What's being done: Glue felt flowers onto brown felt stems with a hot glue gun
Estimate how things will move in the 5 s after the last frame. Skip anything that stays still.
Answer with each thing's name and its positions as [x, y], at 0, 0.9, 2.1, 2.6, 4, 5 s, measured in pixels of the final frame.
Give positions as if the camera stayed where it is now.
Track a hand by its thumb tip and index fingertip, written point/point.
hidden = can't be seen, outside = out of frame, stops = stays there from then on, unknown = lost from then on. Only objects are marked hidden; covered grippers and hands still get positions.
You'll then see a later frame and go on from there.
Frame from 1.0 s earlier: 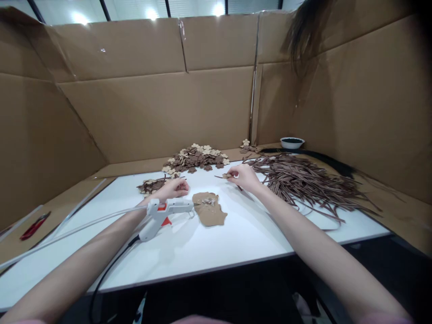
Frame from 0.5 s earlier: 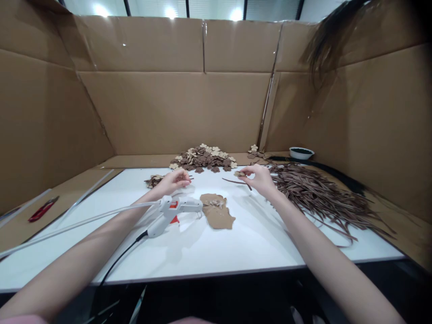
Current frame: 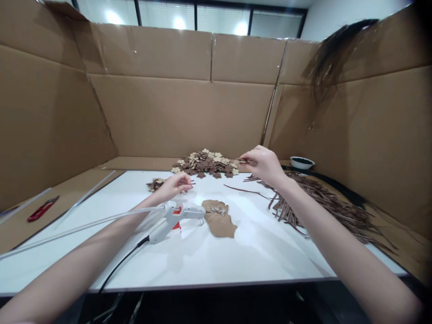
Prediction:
beige felt flower with brown stems: [243, 161] [214, 180] [213, 185] [213, 185] [207, 185] [201, 185]
left hand: [193, 187]/[191, 186] [196, 183]/[194, 179] [212, 189]/[209, 187] [212, 188]/[208, 185] [208, 187]/[203, 180] [202, 184]/[196, 177]
right hand: [243, 163]/[240, 162] [213, 186]/[216, 172] [210, 193]/[214, 178] [209, 193]/[214, 178] [211, 200]/[212, 184] [221, 198]/[218, 189]

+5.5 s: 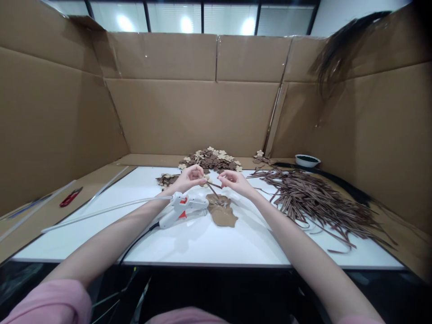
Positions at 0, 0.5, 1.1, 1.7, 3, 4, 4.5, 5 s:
right hand: [219, 178]/[218, 180] [212, 185]/[212, 190] [213, 189]/[216, 193] [216, 188]/[219, 192] [214, 189]/[216, 192] [219, 188]/[221, 193] [220, 189]/[223, 194] [219, 188]/[220, 190]

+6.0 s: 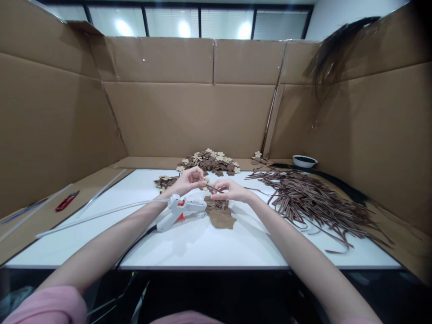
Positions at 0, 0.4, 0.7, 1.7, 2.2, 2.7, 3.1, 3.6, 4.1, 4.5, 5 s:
left hand: [207, 183]/[201, 179] [208, 184]/[202, 179] [210, 185]/[203, 180] [211, 186]/[205, 181] [210, 186]/[205, 181] [211, 185]/[207, 182] [209, 186]/[207, 185] [204, 180]/[202, 178] [203, 185]/[202, 177] [207, 195]/[203, 189] [206, 189]/[205, 190]
right hand: [212, 199]/[215, 198] [210, 193]/[212, 193] [207, 193]/[214, 194] [207, 192]/[216, 194] [207, 192]/[215, 194] [208, 191]/[214, 193] [209, 192]/[214, 194] [212, 189]/[217, 191] [213, 190]/[213, 189] [215, 189]/[216, 189] [214, 190]/[219, 192]

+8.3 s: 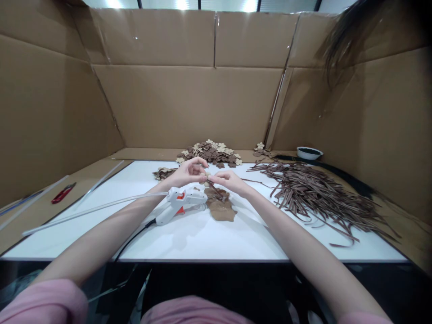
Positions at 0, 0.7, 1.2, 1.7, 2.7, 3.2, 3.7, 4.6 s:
beige felt flower with brown stems: [207, 178] [207, 178] [209, 178] [210, 179] [207, 174] [183, 167] stops
left hand: [208, 179]/[207, 168] [210, 179]/[205, 169] [208, 175]/[206, 168] [209, 177]/[207, 171] [204, 173]/[202, 166] [169, 162]/[169, 158] [165, 164]/[170, 160] [171, 165]/[177, 160]
right hand: [210, 178]/[213, 188] [209, 183]/[211, 186] [211, 181]/[212, 184] [210, 179]/[210, 184] [216, 169]/[215, 177] [228, 165]/[225, 171] [222, 168]/[226, 170] [225, 169]/[224, 168]

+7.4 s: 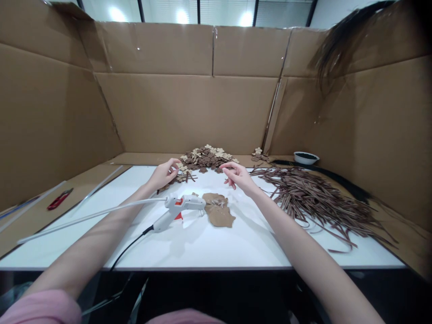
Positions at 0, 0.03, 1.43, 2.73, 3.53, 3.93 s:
brown felt strip: hidden hidden [226, 180] [211, 180] [213, 183] [213, 184]
left hand: [178, 171]/[180, 164] [178, 171]/[180, 164] [193, 180]/[198, 175] [201, 190]/[211, 181] [199, 188]/[210, 179] [201, 187]/[208, 183]
right hand: [222, 171]/[220, 167] [222, 172]/[222, 164] [225, 178]/[227, 178] [214, 183]/[215, 175] [213, 186]/[213, 185] [212, 187]/[213, 191]

